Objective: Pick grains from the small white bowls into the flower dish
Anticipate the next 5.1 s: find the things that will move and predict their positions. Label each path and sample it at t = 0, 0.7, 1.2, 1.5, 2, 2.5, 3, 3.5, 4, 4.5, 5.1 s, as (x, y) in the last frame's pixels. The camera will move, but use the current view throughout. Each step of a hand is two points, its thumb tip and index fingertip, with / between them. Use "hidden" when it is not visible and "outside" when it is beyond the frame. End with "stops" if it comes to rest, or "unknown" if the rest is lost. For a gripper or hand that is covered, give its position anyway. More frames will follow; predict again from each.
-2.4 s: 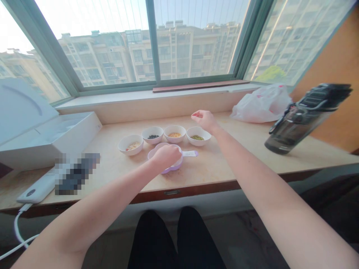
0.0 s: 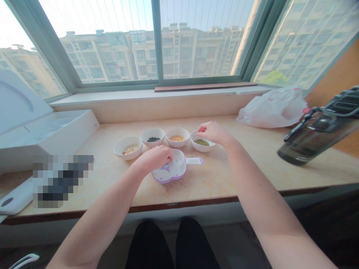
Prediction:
green mung bean: hidden hidden (172, 137) (174, 139) (174, 139) (192, 125) (200, 130) hidden hidden hidden hidden
green mung bean: hidden hidden hidden hidden hidden hidden hidden hidden (168, 136) (170, 140) (178, 136)
right hand: (198, 135)/(198, 136) (198, 132)/(202, 138) (178, 136)/(177, 134) (171, 142)/(172, 141) (174, 139)/(173, 141) (192, 126)/(191, 130) (202, 132)/(199, 132) (201, 132)/(198, 133) (175, 139)/(173, 136) (170, 141)/(169, 143) (178, 138)/(178, 138)

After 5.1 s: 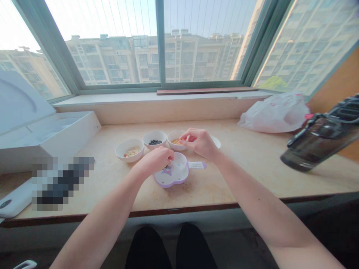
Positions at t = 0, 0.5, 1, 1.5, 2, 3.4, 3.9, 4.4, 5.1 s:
green mung bean: (180, 140) (201, 132) hidden hidden hidden hidden hidden hidden hidden
green mung bean: hidden hidden hidden hidden (176, 143) (195, 132) (202, 134) hidden hidden
right hand: (180, 141)/(180, 141) (203, 132)/(202, 134) (199, 139)/(198, 140) (195, 140)/(194, 141) (184, 141)/(182, 141) (196, 132)/(196, 135) (203, 136)/(201, 138) (199, 138)/(198, 138) (173, 148)/(172, 143)

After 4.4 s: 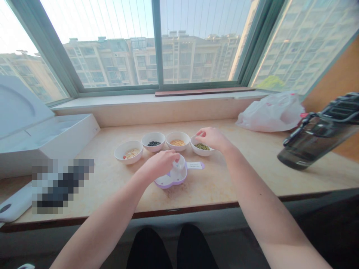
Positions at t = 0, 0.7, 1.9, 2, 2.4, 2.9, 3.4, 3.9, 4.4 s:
green mung bean: hidden (172, 143) (196, 134) (197, 135) hidden hidden hidden hidden hidden
green mung bean: hidden hidden hidden hidden hidden (171, 143) (171, 146) (174, 143) (196, 135)
left hand: (169, 162)/(176, 166) (175, 145)/(170, 136) (168, 164)/(172, 168) (169, 164)/(172, 168) (170, 164)/(172, 165) (170, 159)/(170, 156) (175, 147)/(167, 142) (175, 146)/(170, 142) unknown
right hand: (197, 139)/(197, 138) (171, 149)/(170, 145) (197, 134)/(196, 137) (199, 137)/(196, 139) (199, 138)/(198, 139) (189, 137)/(187, 139) (171, 150)/(170, 147) (172, 145)/(174, 146) (196, 135)/(200, 140)

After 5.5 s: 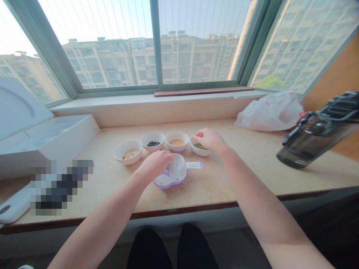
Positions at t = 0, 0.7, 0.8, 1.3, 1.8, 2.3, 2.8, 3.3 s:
green mung bean: hidden (173, 143) (173, 146) (174, 149) (178, 147) (196, 132) (199, 138) hidden
left hand: (165, 161)/(169, 167) (170, 146)/(175, 136) (172, 148)/(178, 139) (166, 148)/(170, 148) unknown
right hand: (192, 138)/(195, 141) (175, 145)/(174, 150) (172, 147)/(174, 154) (172, 151)/(175, 152) (176, 148)/(179, 148) (198, 132)/(196, 134) (201, 142)/(199, 141) (199, 139)/(197, 139)

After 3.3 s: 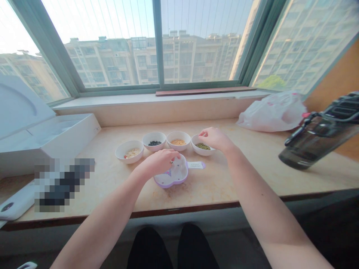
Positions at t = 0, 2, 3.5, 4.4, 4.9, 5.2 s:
green mung bean: hidden hidden (174, 141) (184, 136) (198, 140) hidden
left hand: (167, 163)/(180, 162) (166, 165)/(171, 169) (175, 145)/(171, 141) (173, 159)/(173, 163) (170, 162)/(173, 159) (171, 163)/(173, 156)
right hand: (201, 138)/(199, 139) (202, 140)/(201, 141) (179, 144)/(178, 141) (183, 137)/(185, 139) (200, 142)/(198, 143) (197, 141)/(196, 142)

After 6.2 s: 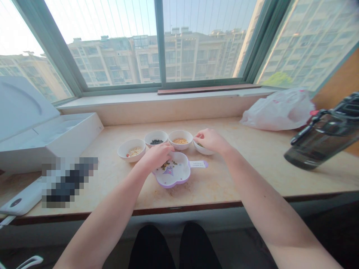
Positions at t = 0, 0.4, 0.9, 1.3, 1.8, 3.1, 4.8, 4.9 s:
small pinch of grains: hidden hidden (177, 141) (177, 140) (179, 141) (183, 138) (204, 135) (204, 135)
left hand: (170, 158)/(175, 156) (171, 154)/(171, 160) (176, 142)/(176, 146) (180, 141)/(172, 146) (173, 146)/(175, 149) (163, 152)/(161, 159) (171, 166)/(173, 170) (170, 166)/(171, 171)
right hand: (195, 140)/(195, 141) (194, 140)/(194, 142) (187, 136)/(187, 140) (178, 146)/(175, 142) (179, 143)/(179, 145) (182, 138)/(181, 141) (206, 137)/(204, 138) (206, 138)/(203, 139)

